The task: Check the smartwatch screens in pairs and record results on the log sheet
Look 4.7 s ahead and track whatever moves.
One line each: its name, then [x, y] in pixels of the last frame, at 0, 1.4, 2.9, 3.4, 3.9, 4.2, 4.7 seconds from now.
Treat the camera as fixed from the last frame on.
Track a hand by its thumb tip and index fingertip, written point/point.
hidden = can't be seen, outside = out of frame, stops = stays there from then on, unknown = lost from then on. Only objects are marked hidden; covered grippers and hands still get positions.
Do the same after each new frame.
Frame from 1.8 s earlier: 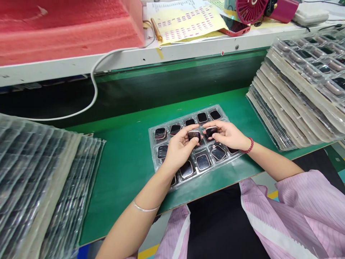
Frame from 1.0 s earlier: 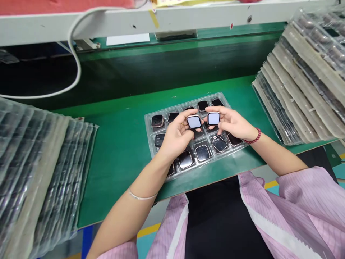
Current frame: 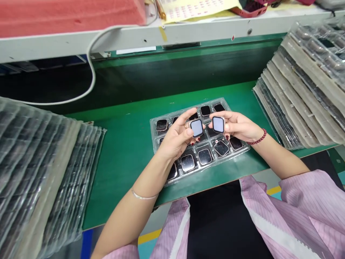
square smartwatch body: [197, 128] [198, 128] [197, 135] hidden hidden hidden hidden
square smartwatch body: [218, 124] [214, 126] [213, 132] hidden hidden hidden hidden
square smartwatch body: [172, 171] [172, 171] [192, 124] [197, 131] [197, 128] [197, 133] [195, 130]
left hand: [195, 130]/[197, 110] [204, 131]/[203, 122] [196, 122]/[195, 118] [194, 130]/[201, 116] [201, 133]/[201, 119] [197, 127]/[201, 124] [202, 131]/[201, 124]
right hand: [222, 128]/[210, 117] [215, 133]/[207, 119] [215, 124]/[207, 113] [220, 131]/[210, 121] [216, 131]/[207, 120] [215, 125]/[209, 123] [214, 129]/[210, 123]

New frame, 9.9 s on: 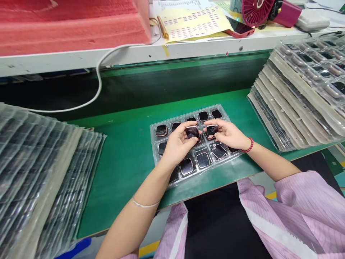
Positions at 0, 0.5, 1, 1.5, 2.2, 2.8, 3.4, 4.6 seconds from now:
square smartwatch body: [192, 132] [192, 133] [191, 132] [195, 131] [198, 131] [200, 134] [202, 135] [168, 176]
square smartwatch body: [212, 130] [213, 130] [214, 130] [213, 126] [212, 127] [212, 131] [212, 131] [226, 124]
left hand: [200, 138]/[197, 124] [200, 137]/[197, 124] [198, 137]/[196, 123] [198, 142]/[197, 121] [199, 135]/[196, 118] [202, 137]/[199, 123] [203, 138]/[201, 126] [170, 166]/[170, 167]
right hand: [215, 137]/[204, 125] [215, 135]/[204, 125] [214, 134]/[204, 123] [218, 135]/[204, 119] [213, 131]/[204, 118] [211, 136]/[205, 125] [211, 137]/[205, 127] [223, 126]/[221, 125]

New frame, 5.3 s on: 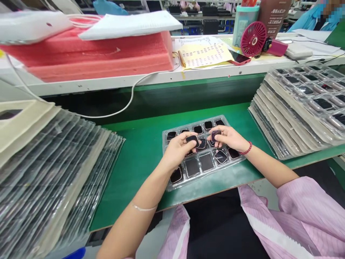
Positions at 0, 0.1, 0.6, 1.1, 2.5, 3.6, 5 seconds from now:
square smartwatch body: [192, 141] [198, 133] [199, 138] [199, 139] [198, 142] stops
left hand: [198, 143]/[197, 136] [200, 135]/[200, 127] [200, 138]/[201, 130] [202, 142]/[202, 135] [203, 143]/[203, 137] [202, 144]/[200, 136] [202, 141]/[202, 137]
right hand: [213, 139]/[210, 134] [216, 133]/[211, 125] [215, 139]/[208, 129] [214, 143]/[208, 134] [212, 142]/[209, 137] [216, 144]/[207, 136] [214, 140]/[208, 137]

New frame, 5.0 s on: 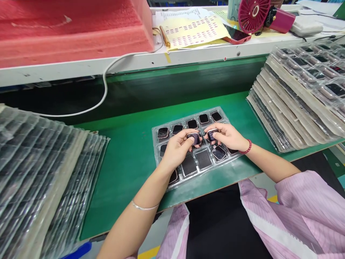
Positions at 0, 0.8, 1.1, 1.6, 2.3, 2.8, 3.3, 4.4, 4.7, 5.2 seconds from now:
left hand: [197, 138]/[198, 133] [197, 138]/[198, 133] [198, 140]/[197, 131] [199, 141]/[196, 131] [199, 141]/[196, 130] [197, 144]/[196, 126] stops

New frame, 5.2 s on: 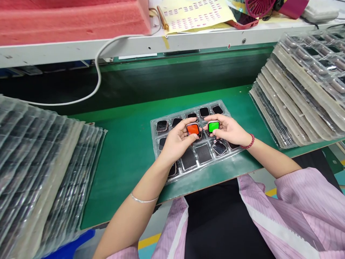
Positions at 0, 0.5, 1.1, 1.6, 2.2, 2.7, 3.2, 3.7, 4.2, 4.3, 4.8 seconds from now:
left hand: [200, 135]/[197, 120] [199, 134]/[197, 119] [199, 137]/[196, 120] [199, 131]/[198, 128] [196, 129]/[197, 122] [199, 132]/[198, 127] [201, 135]/[197, 127] [199, 137]/[196, 122] [199, 137]/[198, 120] [199, 135]/[198, 121] [200, 135]/[197, 125]
right hand: [212, 134]/[204, 122] [213, 132]/[203, 123] [214, 134]/[203, 123] [212, 133]/[205, 129] [211, 134]/[207, 130] [212, 133]/[206, 129] [213, 132]/[202, 126] [215, 137]/[203, 126] [215, 136]/[204, 125] [214, 134]/[204, 126] [215, 135]/[203, 127]

